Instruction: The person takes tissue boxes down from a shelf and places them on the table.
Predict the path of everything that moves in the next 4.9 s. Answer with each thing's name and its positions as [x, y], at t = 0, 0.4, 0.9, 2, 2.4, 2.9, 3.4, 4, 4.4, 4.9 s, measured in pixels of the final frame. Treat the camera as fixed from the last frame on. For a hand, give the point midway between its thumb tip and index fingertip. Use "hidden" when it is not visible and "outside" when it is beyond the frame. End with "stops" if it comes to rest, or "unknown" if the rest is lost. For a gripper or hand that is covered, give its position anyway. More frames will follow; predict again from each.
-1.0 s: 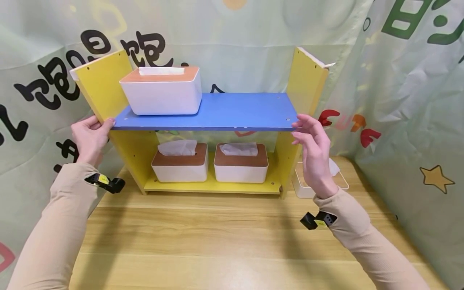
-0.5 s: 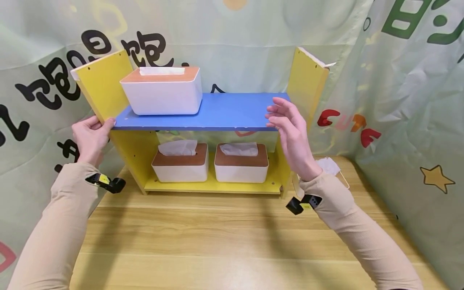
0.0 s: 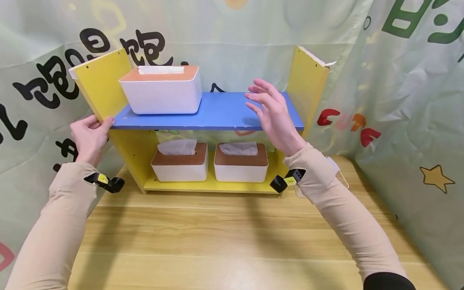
right hand: [257, 85] [238, 79] [219, 69] [198, 75] [194, 78] [188, 78] [185, 77] stops

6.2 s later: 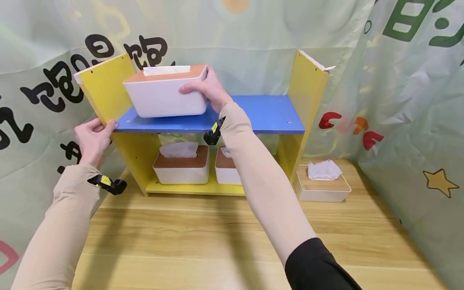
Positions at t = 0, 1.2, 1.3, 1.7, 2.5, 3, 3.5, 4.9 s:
white tissue box with orange wooden lid: [167, 92] [170, 94] [171, 95] [174, 101] [183, 119] [193, 134] [201, 147] [220, 175]
right hand: [191, 78] [197, 82] [198, 83] [202, 88] [216, 108] [228, 121] [235, 136] [251, 165]

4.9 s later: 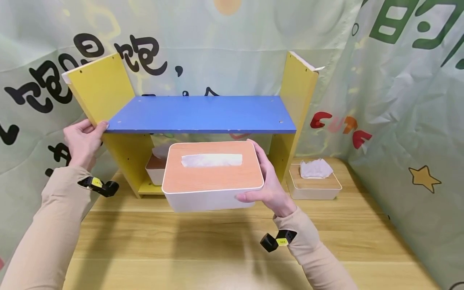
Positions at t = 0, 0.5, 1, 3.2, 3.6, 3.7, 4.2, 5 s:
white tissue box with orange wooden lid: [213, 175] [223, 184] [237, 194] [289, 213] [298, 213] [300, 214] [308, 215] [318, 215]
right hand: [244, 165] [252, 175] [263, 187] [313, 210] [322, 210] [325, 210] [334, 211] [344, 211]

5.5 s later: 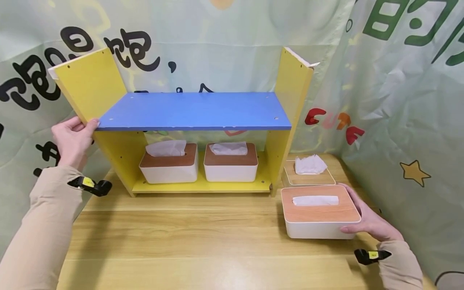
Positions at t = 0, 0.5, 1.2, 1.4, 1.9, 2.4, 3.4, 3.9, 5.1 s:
right hand: [345, 206] [351, 207] [355, 210] [356, 209] [357, 210] [358, 210] [364, 197] [362, 191] [364, 190]

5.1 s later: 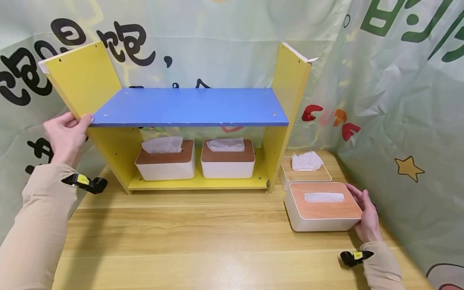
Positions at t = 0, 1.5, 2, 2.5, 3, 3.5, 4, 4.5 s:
right hand: [360, 186] [358, 187] [352, 189] [351, 190] [345, 188] [327, 180] [300, 180] [276, 182]

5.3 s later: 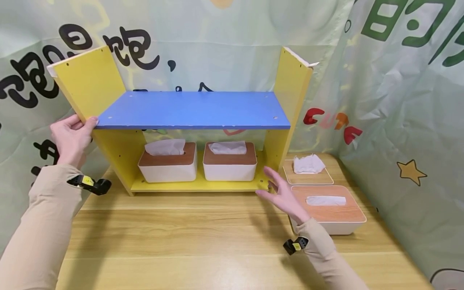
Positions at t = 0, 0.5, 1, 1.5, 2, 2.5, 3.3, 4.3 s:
right hand: [264, 179] [260, 171] [259, 166] [254, 160] [252, 156] stops

